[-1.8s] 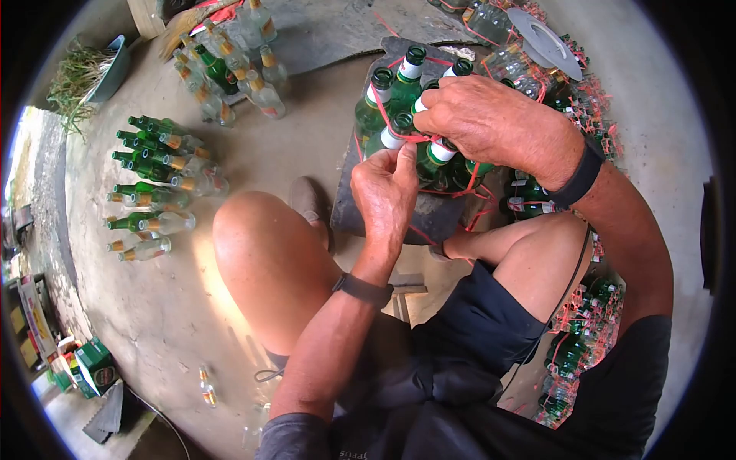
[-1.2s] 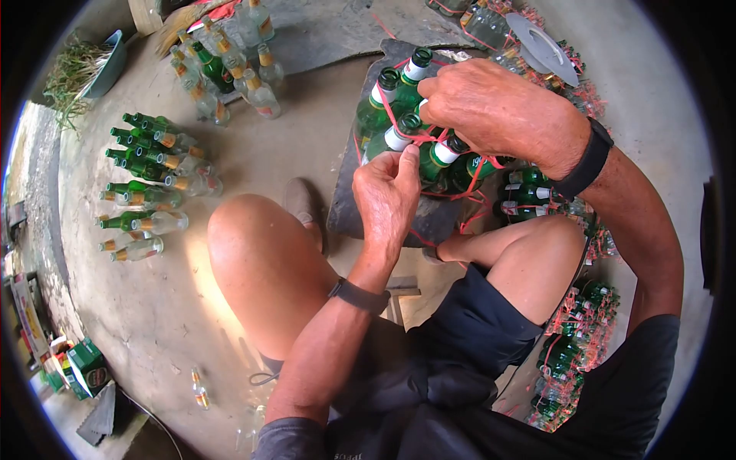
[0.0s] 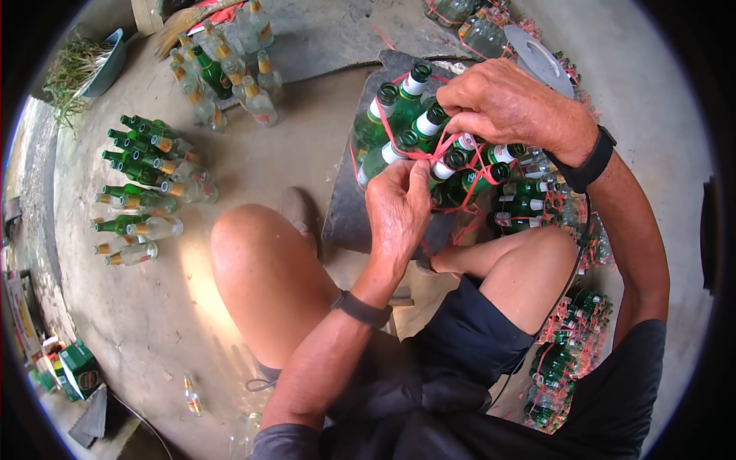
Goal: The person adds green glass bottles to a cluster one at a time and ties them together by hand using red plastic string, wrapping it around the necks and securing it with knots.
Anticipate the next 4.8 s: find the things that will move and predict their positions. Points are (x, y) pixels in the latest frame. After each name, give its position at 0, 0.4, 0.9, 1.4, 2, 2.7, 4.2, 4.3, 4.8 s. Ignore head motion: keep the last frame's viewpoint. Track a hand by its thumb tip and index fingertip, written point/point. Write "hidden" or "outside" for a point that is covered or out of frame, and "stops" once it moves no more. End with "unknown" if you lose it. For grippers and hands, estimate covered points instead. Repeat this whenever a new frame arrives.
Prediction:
bundle of green glass bottles: (428, 138) (428, 135) (429, 135) (427, 138) (425, 140) (433, 142) (446, 149) stops
left hand: (421, 159)/(429, 171) (423, 159)/(430, 170) (422, 160)/(430, 170) (420, 160)/(426, 169) (407, 174)/(410, 189) (402, 182)/(402, 195) (396, 188)/(402, 201) (403, 182)/(408, 195) (416, 168)/(412, 168)
right hand: (459, 124)/(469, 111) (455, 107)/(455, 98) (445, 101)/(442, 93) (431, 99)/(423, 98) (436, 103)/(428, 111) (433, 165)/(444, 157) (373, 283)/(372, 276) (379, 285)/(374, 277) (462, 223)/(481, 204)

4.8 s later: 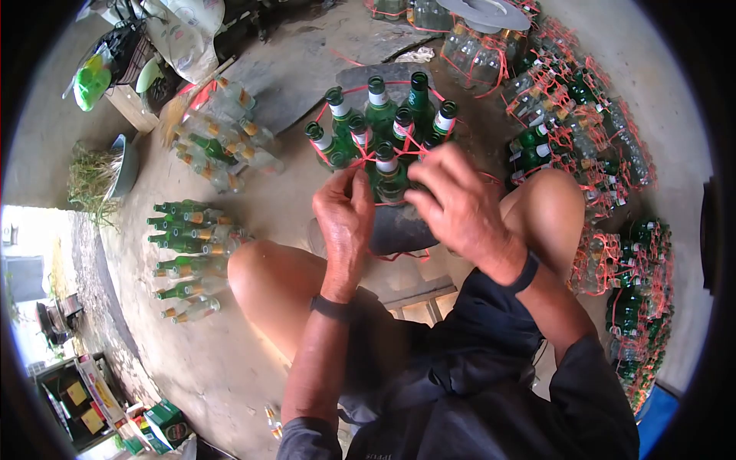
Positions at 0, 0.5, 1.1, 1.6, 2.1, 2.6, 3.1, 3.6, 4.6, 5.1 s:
bundle of green glass bottles: (382, 140) (385, 139) (395, 136) (400, 140) (390, 138) (389, 138) (390, 139) (390, 141) (379, 142) (383, 139)
red plastic string: (367, 159) (368, 159) (392, 162) (387, 161) (371, 159) (374, 160) (373, 160) (372, 161) (375, 159) (391, 157)
left hand: (360, 171)/(364, 171) (362, 171)/(359, 173) (390, 178)/(390, 190) (370, 159)/(369, 164) (349, 152)/(350, 155) (348, 155)/(348, 153) (341, 163)/(344, 160) (338, 173)/(340, 170) (343, 178)/(346, 174) (372, 181)/(375, 180)
right hand: (414, 200)/(417, 178) (428, 153)/(425, 129) (442, 132)/(435, 112) (440, 136)/(433, 118) (437, 142)/(428, 122) (437, 142)/(430, 122) (437, 142)/(428, 121) (436, 143)/(428, 121) (396, 162)/(391, 137) (414, 146)/(400, 124)

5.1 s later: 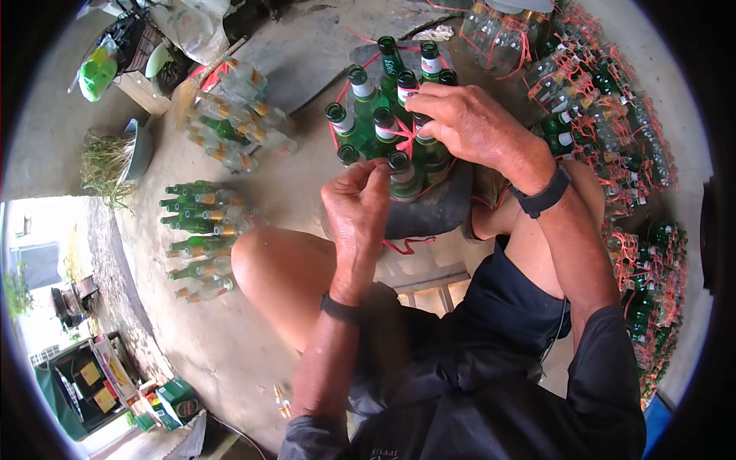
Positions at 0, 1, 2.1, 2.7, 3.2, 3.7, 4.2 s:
bundle of green glass bottles: (393, 121) (392, 126) (376, 134) (379, 133) (380, 135) (377, 133) (370, 135)
red plastic string: (403, 140) (390, 171) (384, 172) (375, 171) stops
left hand: (381, 166)/(385, 164) (376, 175)/(375, 170) (375, 178)/(375, 181) (371, 171)/(370, 184) (370, 173)/(371, 186) (373, 172)/(375, 185) (373, 171)/(380, 185)
right hand: (427, 130)/(411, 106) (429, 133)/(412, 108) (409, 137)/(385, 126) (386, 164)/(380, 171) (386, 160)/(383, 166) (391, 158)/(389, 151) (390, 146)/(375, 147)

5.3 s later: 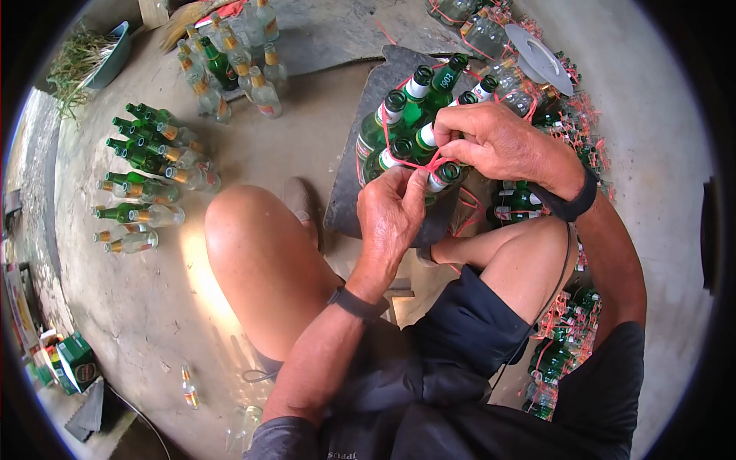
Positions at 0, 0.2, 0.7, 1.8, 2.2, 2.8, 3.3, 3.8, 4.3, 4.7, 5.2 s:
bundle of green glass bottles: (422, 129) (423, 128) (421, 129) (426, 126) (426, 127) (425, 128) (431, 128) (435, 128) (440, 128) (449, 127) (450, 126)
red plastic string: (428, 168) (430, 167) (429, 167) (428, 164) (426, 166) (423, 167) (422, 166) (416, 165) (414, 163) (421, 158) (419, 155)
left hand: (422, 171)/(418, 181) (423, 171)/(419, 178) (423, 171)/(419, 174) (421, 170)/(420, 177) (421, 168)/(420, 173) (412, 176)/(414, 182) (405, 179)/(405, 193) (397, 178)/(397, 193) (391, 169)/(388, 168) (399, 162)/(396, 161) (408, 129)/(406, 128)
right hand: (453, 151)/(452, 143) (452, 148)/(450, 140) (449, 140)/(443, 138) (455, 111)/(450, 106) (445, 108)/(438, 104) (447, 115)/(433, 113) (447, 163)/(454, 130) (431, 174)/(443, 157) (427, 181)/(448, 155) (427, 182)/(446, 155) (427, 181)/(447, 163)

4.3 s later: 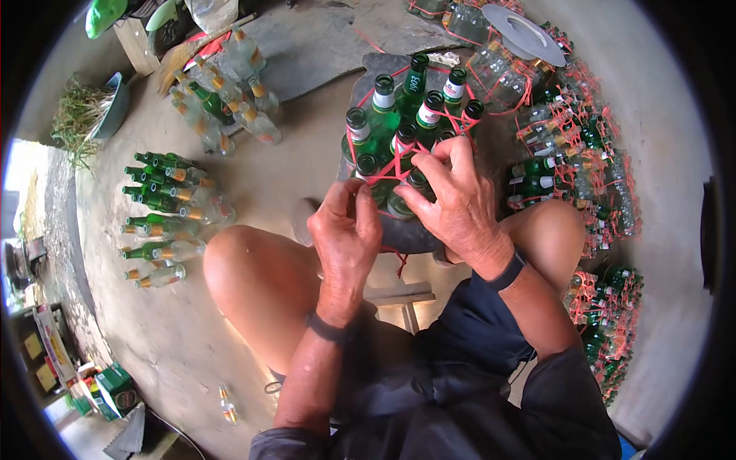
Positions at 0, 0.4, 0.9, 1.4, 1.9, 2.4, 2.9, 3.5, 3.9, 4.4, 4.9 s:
bundle of green glass bottles: (408, 136) (416, 134) (419, 131) (424, 129) (433, 141) (431, 143) (428, 147) (423, 149) (419, 148) (416, 150) (412, 149)
red plastic string: (389, 176) (391, 171) (392, 167) (393, 168) (440, 185) (441, 186) (437, 188) (404, 201) (402, 198) (406, 195) (402, 192)
left hand: (366, 186)/(365, 185) (369, 179)/(366, 179) (374, 145)/(374, 143) (373, 152)/(367, 150) (421, 186)/(416, 196) (418, 186)/(413, 186) (406, 194)/(401, 192) (387, 210)/(383, 207) (386, 204)/(381, 202) (391, 193)/(382, 193) (394, 187)/(392, 205)
right hand: (407, 191)/(420, 162) (406, 192)/(419, 162) (406, 191)/(421, 169) (408, 190)/(422, 168) (469, 188)/(469, 167) (466, 190)/(465, 170) (466, 191)/(465, 169) (465, 190)/(464, 168) (465, 191)/(465, 168) (470, 185)/(466, 162) (426, 183)/(412, 181)

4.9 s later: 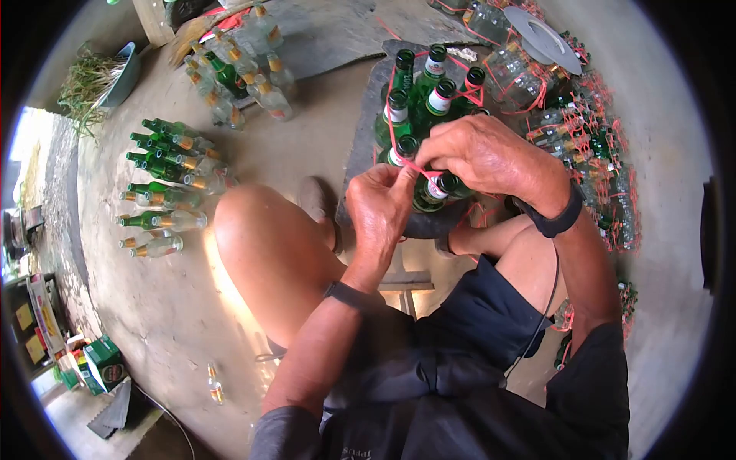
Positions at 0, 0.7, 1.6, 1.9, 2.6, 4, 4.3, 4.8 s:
red plastic string: (419, 170) (419, 170) (422, 170) (428, 173) stops
left hand: (410, 166)/(406, 184) (417, 162)/(406, 180) (420, 164)/(410, 183) (423, 164)/(413, 182) (424, 164)/(422, 182) (422, 169)/(422, 175) (417, 170)/(416, 177) (410, 173)/(412, 188)
right hand: (444, 162)/(430, 160) (443, 171)/(428, 166) (454, 164)/(443, 163) (452, 164)/(449, 158) (455, 164)/(460, 158) (456, 112)/(458, 112) (455, 113)/(452, 112) (457, 120)/(452, 121)

